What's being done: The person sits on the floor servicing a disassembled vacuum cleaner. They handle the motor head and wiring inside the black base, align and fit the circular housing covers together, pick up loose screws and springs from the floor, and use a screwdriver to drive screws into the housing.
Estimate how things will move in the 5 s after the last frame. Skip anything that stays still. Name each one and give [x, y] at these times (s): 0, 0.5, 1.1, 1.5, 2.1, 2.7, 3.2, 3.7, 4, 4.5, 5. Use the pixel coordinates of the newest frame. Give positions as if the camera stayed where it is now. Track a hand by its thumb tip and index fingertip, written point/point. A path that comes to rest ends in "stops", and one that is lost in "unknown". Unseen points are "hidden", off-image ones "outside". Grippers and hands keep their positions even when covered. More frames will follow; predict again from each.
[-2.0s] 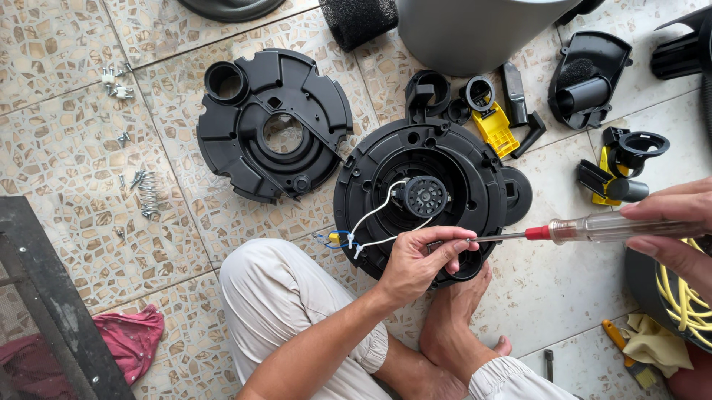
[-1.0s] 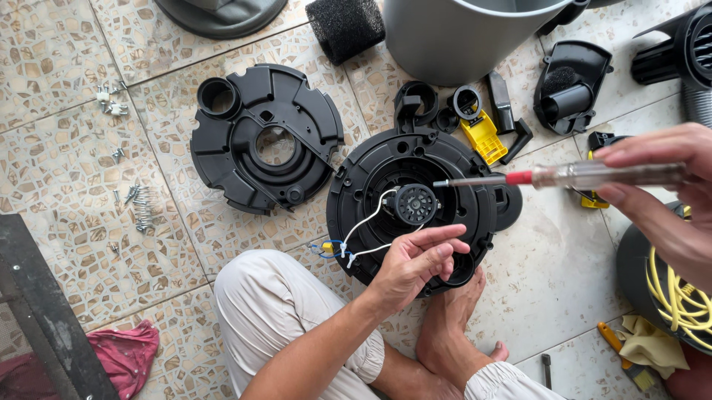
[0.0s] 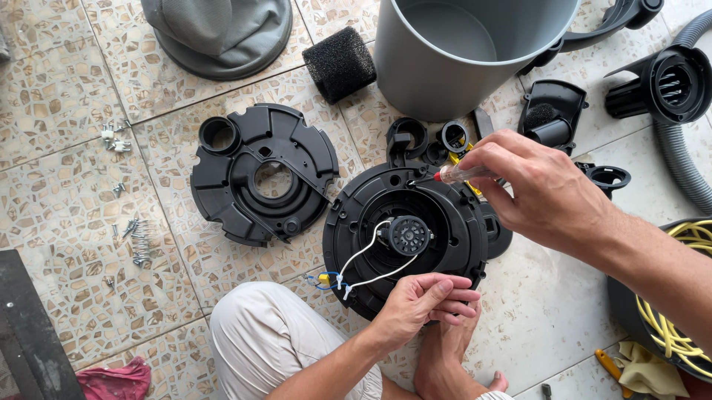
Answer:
clear-handled screwdriver with red collar: [456, 173] [443, 177] [440, 171] [433, 175] [432, 173] [431, 181] [438, 172] stops
small silver screw: hidden hidden hidden hidden [315, 179] [342, 181] [345, 181] stops
left hand: [447, 281]/[469, 283] [446, 278]/[469, 283] [453, 289]/[446, 314] [403, 256]/[407, 254] [310, 157]/[315, 185] [339, 182]/[339, 177] [340, 183]/[341, 179] [340, 182]/[344, 179] [341, 184]/[344, 178] stops
right hand: [477, 182]/[467, 167] [450, 189]/[454, 172] [436, 179]/[451, 157] [427, 183]/[442, 165] [436, 174]/[476, 157] [415, 185]/[439, 166] [434, 179]/[459, 168] [431, 179]/[458, 173] [433, 179]/[436, 162] [436, 172]/[442, 159] [428, 182]/[455, 167]

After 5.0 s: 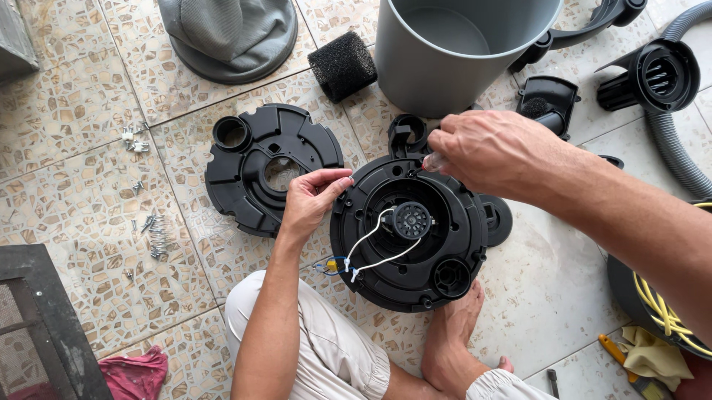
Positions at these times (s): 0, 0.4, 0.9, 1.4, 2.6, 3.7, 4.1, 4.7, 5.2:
clear-handled screwdriver with red collar: [434, 162] [442, 153] [423, 159] [420, 155] [415, 159] [379, 205] [372, 207] hidden hidden
small silver screw: [352, 179] [352, 180] [357, 186] [350, 184] [353, 185] [367, 207] hidden hidden hidden
left hand: [347, 182]/[349, 172] [349, 186]/[353, 174] [351, 191]/[358, 181] [343, 189]/[350, 179] [346, 188]/[352, 179] [361, 212]/[365, 204] [326, 196]/[330, 181] [320, 200]/[321, 186] [315, 189]/[313, 178]
right hand: [428, 169]/[452, 156] [440, 163]/[462, 148] [438, 165]/[434, 140] [438, 158]/[435, 133] [434, 166]/[426, 141] [382, 212]/[395, 198] [381, 215]/[376, 203] [351, 215]/[361, 187] [361, 206]/[385, 187]

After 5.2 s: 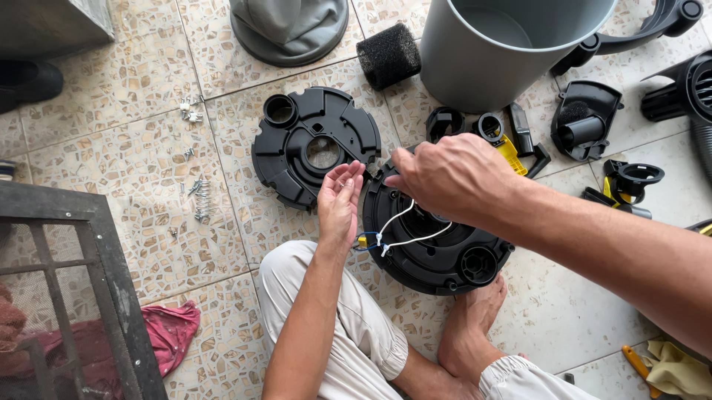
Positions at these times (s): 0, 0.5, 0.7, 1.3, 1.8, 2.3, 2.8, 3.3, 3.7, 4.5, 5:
left hand: [351, 171]/[349, 161] [356, 173]/[354, 156] [360, 170]/[358, 155] [362, 169]/[364, 157] stops
right hand: [398, 185]/[422, 170] [397, 188]/[413, 165] [401, 191]/[438, 171] [388, 191]/[417, 170] [404, 192]/[441, 175] [396, 190]/[429, 170] [386, 195]/[417, 174] [406, 192]/[448, 178] [404, 193]/[445, 181] [410, 193]/[446, 179] [397, 192]/[435, 175]

